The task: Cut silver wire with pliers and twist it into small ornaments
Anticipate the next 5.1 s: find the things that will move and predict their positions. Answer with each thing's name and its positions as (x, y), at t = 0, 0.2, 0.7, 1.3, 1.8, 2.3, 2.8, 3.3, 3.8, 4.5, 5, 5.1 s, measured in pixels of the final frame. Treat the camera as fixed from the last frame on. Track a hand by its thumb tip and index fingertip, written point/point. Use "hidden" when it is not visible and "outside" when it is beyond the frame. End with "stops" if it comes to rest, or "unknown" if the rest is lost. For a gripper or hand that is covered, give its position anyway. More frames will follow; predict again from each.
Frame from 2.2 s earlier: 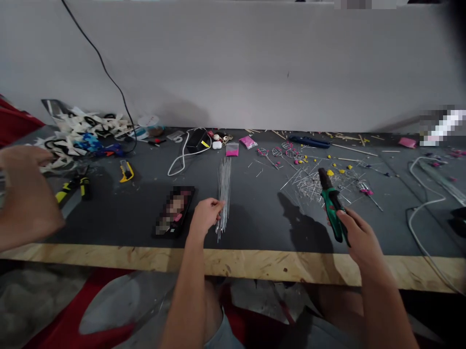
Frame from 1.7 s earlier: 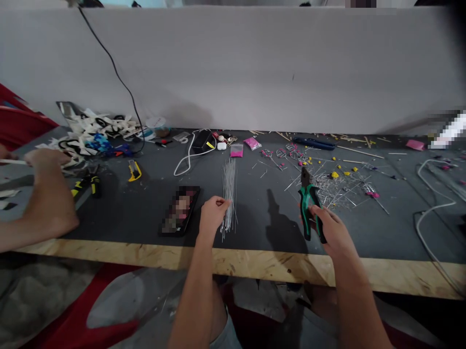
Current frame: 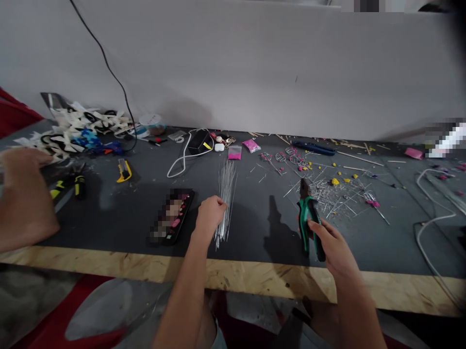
green-handled pliers: (309, 215) (308, 215) (302, 215) (301, 216) (296, 220) (296, 222) (285, 230) (285, 227) (285, 228) (286, 237) stops
single silver wire: hidden hidden (221, 189) (221, 190) (245, 193) (245, 207) (254, 202) (264, 201) (270, 202) (278, 207) stops
left hand: (225, 204)/(224, 207) (223, 204)/(224, 206) (218, 202)/(219, 201) (216, 205)/(218, 208) (229, 210)/(231, 211) (228, 210)/(235, 209) (240, 209)/(245, 207) (242, 209)/(240, 197) (259, 210)/(254, 200) (262, 212)/(262, 210) (259, 212)/(258, 210) (259, 213)/(258, 211)
right hand: (308, 221)/(303, 217) (307, 221)/(303, 218) (303, 221)/(298, 218) (301, 221)/(297, 219) (299, 233)/(294, 223) (300, 241)/(295, 227) (290, 251)/(282, 238) (285, 245)/(280, 235) (285, 247)/(280, 239) (289, 260)/(282, 252) (285, 260)/(277, 237) (284, 262)/(278, 239)

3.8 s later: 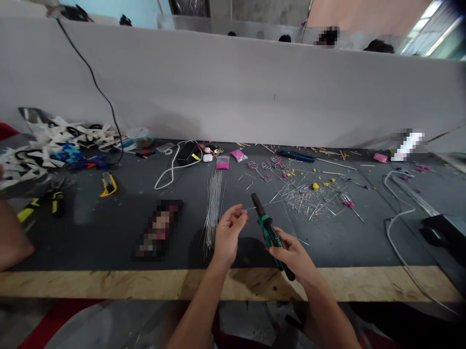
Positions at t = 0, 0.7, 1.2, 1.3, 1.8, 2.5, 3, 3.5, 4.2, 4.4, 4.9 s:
green-handled pliers: (269, 231) (271, 239) (271, 241) (271, 242) (271, 241) (269, 240) (268, 240) (268, 240) (267, 239) (269, 236) (265, 223)
single silver wire: (255, 207) (261, 211) (261, 211) (263, 214) (265, 215) (264, 214) (263, 217) (263, 216) (259, 214) (255, 213) (233, 207)
left hand: (244, 216)/(240, 206) (247, 217)/(248, 215) (244, 217)/(244, 215) (244, 218)/(244, 216) (245, 221)/(245, 219) (245, 224)/(247, 223) (246, 224)/(245, 223) (246, 225)/(245, 225) (246, 222)/(246, 223) (246, 217)/(246, 217) (227, 206)/(226, 209)
right hand: (269, 248)/(264, 241) (271, 260)/(266, 253) (269, 261)/(262, 240) (268, 263)/(262, 241) (270, 261)/(264, 252) (270, 259)/(264, 251) (270, 262)/(263, 252) (270, 262)/(261, 251) (270, 257)/(262, 250) (271, 256)/(262, 240) (268, 240)/(265, 235)

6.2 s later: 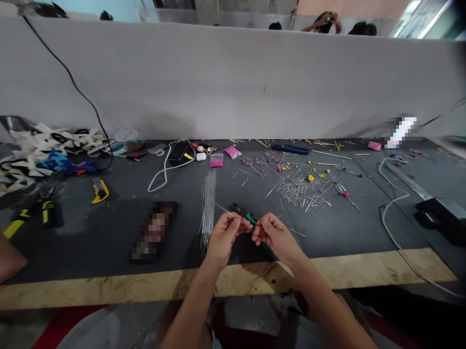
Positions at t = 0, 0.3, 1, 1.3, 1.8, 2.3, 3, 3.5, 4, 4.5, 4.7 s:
green-handled pliers: (251, 223) (251, 223) (251, 223) (251, 223) (257, 221) (265, 215) (265, 215) (265, 215) (265, 215) (266, 212) (270, 212)
single silver wire: (234, 215) (232, 213) (259, 214) (262, 223) hidden hidden hidden (246, 223) (229, 223) (201, 219) (203, 218)
left hand: (240, 219)/(239, 219) (241, 219)/(240, 219) (262, 232)/(265, 231) (262, 234)/(266, 229) (262, 248)/(264, 236) (229, 215)/(225, 204) (204, 214)/(204, 207) (243, 219)/(243, 215) (215, 211)/(209, 206) (196, 212)/(193, 212) (197, 213)/(195, 214)
right hand: (264, 218)/(262, 227) (285, 198)/(284, 193) (270, 218)/(263, 211) (266, 214)/(260, 218) (273, 215)/(268, 222) (284, 215)/(279, 221) (280, 213)/(273, 210) (250, 238)/(242, 239) (270, 224)/(268, 214) (268, 230)/(267, 218) (273, 224)/(274, 213)

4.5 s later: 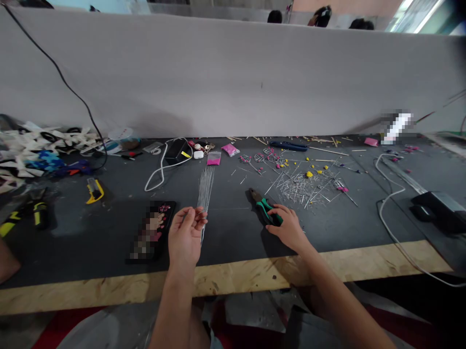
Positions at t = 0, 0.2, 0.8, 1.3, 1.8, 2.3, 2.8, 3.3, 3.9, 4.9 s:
green-handled pliers: (266, 208) (270, 209) (267, 207) (267, 207) (266, 209) (286, 230) (271, 243) (270, 242) (267, 242) (264, 240)
single silver wire: (200, 217) (202, 215) (246, 213) (225, 209) (196, 215) (202, 228) (218, 221) (218, 222) (220, 222) (231, 219)
left hand: (196, 210)/(192, 210) (197, 211)/(195, 212) (226, 217)/(224, 216) (207, 214)/(206, 214) (197, 220)/(193, 218) (225, 225)/(224, 217) (237, 221)/(242, 213) stops
right hand: (268, 227)/(267, 215) (273, 221)/(274, 209) (273, 209)/(268, 208) (286, 202)/(285, 200) (267, 220)/(268, 208) (285, 237)/(278, 230) (281, 264)/(271, 256) (281, 263)/(271, 257) (279, 263)/(271, 260) (275, 261)/(271, 259)

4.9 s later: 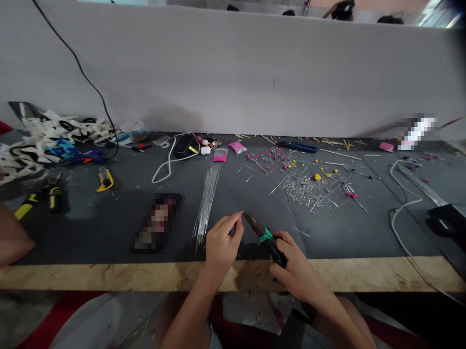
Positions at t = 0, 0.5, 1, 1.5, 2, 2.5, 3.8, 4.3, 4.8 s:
green-handled pliers: (269, 241) (269, 243) (268, 241) (268, 241) (269, 244) (269, 252) (262, 251) (261, 256) (268, 240)
single silver wire: (234, 217) (235, 217) (233, 218) (233, 218) (234, 222) (222, 227) (221, 207) (237, 210) (201, 199)
left hand: (239, 221)/(245, 215) (238, 221)/(244, 214) (237, 222)/(242, 213) (236, 221)/(243, 214) (237, 226)/(242, 218) (232, 229)/(233, 225) (226, 223)/(229, 224) (233, 231)/(234, 236) (216, 217)/(219, 223)
right hand: (277, 263)/(273, 262) (279, 266)/(272, 264) (277, 265)/(271, 264) (277, 264)/(272, 262) (278, 267)/(277, 267) (280, 271)/(276, 271) (276, 269)/(268, 267) (276, 274)/(266, 273) (277, 258)/(274, 259)

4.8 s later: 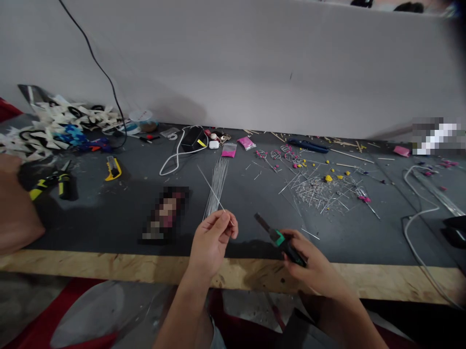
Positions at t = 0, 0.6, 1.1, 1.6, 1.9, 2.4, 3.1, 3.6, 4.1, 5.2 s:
green-handled pliers: (281, 241) (291, 215) (278, 245) (274, 247) (272, 246) (270, 244) (276, 250) (271, 246) (268, 245) (267, 245)
single silver wire: (215, 195) (227, 197) (222, 201) (228, 202) (229, 203) (231, 202) (233, 205) (218, 207) stops
left hand: (230, 215)/(232, 221) (245, 219)/(246, 220) (241, 216)/(242, 219) (240, 213)/(241, 214) (240, 212)/(243, 212) (241, 209)/(244, 210) (239, 210)/(241, 213) (236, 214)/(237, 214) stops
right hand: (289, 260)/(286, 261) (292, 233)/(290, 229) (285, 266)/(273, 244) (280, 268)/(273, 262) (277, 266)/(271, 261) (275, 263)/(270, 260) (280, 268)/(271, 258) (274, 267)/(267, 259) (273, 266)/(267, 260) (274, 267)/(263, 255)

